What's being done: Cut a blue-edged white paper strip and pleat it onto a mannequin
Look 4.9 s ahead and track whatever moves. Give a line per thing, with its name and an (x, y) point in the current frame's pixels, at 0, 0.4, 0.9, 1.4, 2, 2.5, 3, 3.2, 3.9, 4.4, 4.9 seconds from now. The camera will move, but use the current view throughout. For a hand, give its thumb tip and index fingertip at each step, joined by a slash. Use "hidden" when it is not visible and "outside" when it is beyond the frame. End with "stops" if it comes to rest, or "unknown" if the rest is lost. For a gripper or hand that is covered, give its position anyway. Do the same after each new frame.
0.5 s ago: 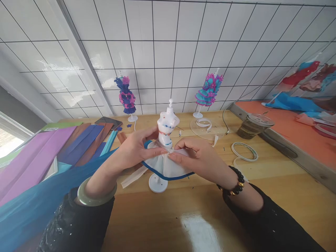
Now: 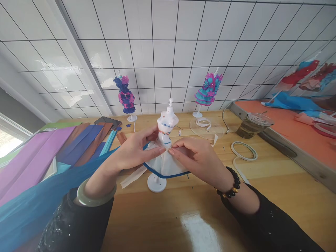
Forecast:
blue-edged white paper strip: (166, 165) (167, 165) (167, 166) (168, 166) (167, 166) (164, 156) (160, 154) (160, 154) (168, 162) (169, 164) (165, 162)
left hand: (166, 150)/(171, 131) (169, 152)/(172, 133) (168, 151)/(172, 132) (169, 153)/(174, 135) (170, 151)/(174, 138) (166, 141)/(167, 130) (164, 140)/(165, 130) (164, 140)/(165, 130) (163, 147)/(163, 122) (160, 149)/(162, 123) (165, 150)/(167, 124)
right hand: (172, 151)/(173, 155) (172, 151)/(174, 155) (176, 155)/(173, 160) (173, 152)/(174, 156) (173, 152)/(175, 155) (170, 160)/(171, 150) (168, 162)/(166, 167) (166, 165)/(165, 170) (172, 141)/(172, 153) (172, 151)/(177, 160) (170, 152)/(167, 153)

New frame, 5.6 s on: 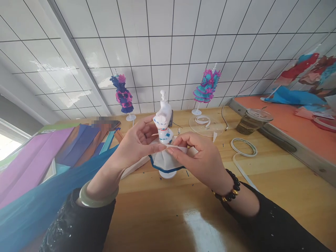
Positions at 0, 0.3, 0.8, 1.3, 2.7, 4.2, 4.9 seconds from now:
blue-edged white paper strip: (167, 160) (171, 161) (171, 163) (171, 167) (171, 162) (171, 162) (170, 159)
left hand: (167, 148)/(164, 119) (168, 150)/(166, 122) (169, 150)/(169, 123) (168, 153)/(170, 124) (171, 151)/(170, 122) (168, 146)/(167, 120) (168, 150)/(169, 119)
right hand: (171, 149)/(174, 149) (172, 149)/(175, 148) (175, 151)/(171, 156) (174, 155)/(170, 160) (175, 148)/(177, 150) (175, 152)/(171, 158) (174, 147)/(174, 152)

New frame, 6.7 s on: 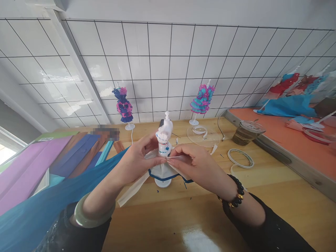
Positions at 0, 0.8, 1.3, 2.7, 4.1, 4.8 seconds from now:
left hand: (167, 160)/(167, 135) (167, 162)/(167, 135) (168, 164)/(168, 136) (164, 156)/(158, 123) (163, 157)/(167, 142) (166, 156)/(169, 138)

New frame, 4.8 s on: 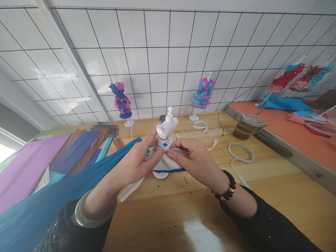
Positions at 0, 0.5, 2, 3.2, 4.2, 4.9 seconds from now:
white miniature mannequin on stand: (165, 140) hidden (156, 136) (162, 139) stops
blue-edged white paper strip: (168, 162) (166, 151) (165, 149) (167, 162) (165, 158) (164, 159)
right hand: (169, 152)/(169, 155) (172, 157)/(167, 143) (161, 167)/(157, 166) (167, 152)/(172, 153) (169, 150)/(169, 153) (169, 152)/(163, 153)

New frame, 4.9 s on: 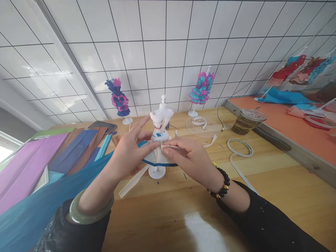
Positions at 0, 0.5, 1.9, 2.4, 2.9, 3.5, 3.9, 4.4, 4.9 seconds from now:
white miniature mannequin on stand: (160, 133) (161, 134) (162, 134) (162, 134) (162, 135) (157, 133) (157, 132) (152, 141) (157, 144)
blue-edged white paper strip: (162, 155) (162, 155) (164, 156) (164, 155) (164, 156) (162, 153) (165, 152) (162, 141) (159, 149)
left hand: (160, 143)/(149, 115) (161, 144)/(150, 117) (161, 144)/(151, 117) (161, 145)/(153, 117) (163, 147)/(151, 117) (160, 142)/(147, 118) (161, 142)/(146, 117) (154, 134)/(143, 121) (159, 138)/(149, 124)
right hand: (167, 149)/(161, 150) (168, 147)/(165, 149) (168, 147)/(168, 149) (168, 145)/(169, 147) (168, 145)/(170, 148) (169, 145)/(168, 143) (173, 139)/(174, 132) (173, 150)/(169, 141) (165, 157)/(159, 155)

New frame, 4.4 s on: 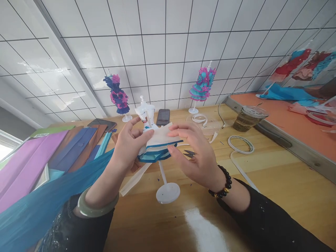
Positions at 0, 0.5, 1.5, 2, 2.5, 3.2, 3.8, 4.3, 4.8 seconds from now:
white miniature mannequin on stand: (152, 139) (157, 141) (158, 133) (163, 134) (171, 137) (176, 139) (176, 138) (177, 140) (168, 136)
blue-edged white paper strip: (162, 138) (159, 147) (165, 149) (165, 156) (174, 165) (175, 169) (173, 165) (177, 165) (172, 157)
left hand: (154, 131)/(143, 118) (159, 135)/(149, 121) (160, 137)/(148, 115) (166, 143)/(154, 115) (175, 152)/(161, 119) (180, 160)/(165, 117) (173, 151)/(160, 117) (171, 150)/(165, 119) (168, 145)/(159, 118)
right hand: (173, 147)/(169, 138) (165, 154)/(159, 152) (175, 134)/(174, 126) (167, 143)/(168, 128) (170, 141)/(170, 135) (170, 141)/(170, 139) (176, 142)/(169, 124) (181, 143)/(167, 131) (179, 141)/(173, 121)

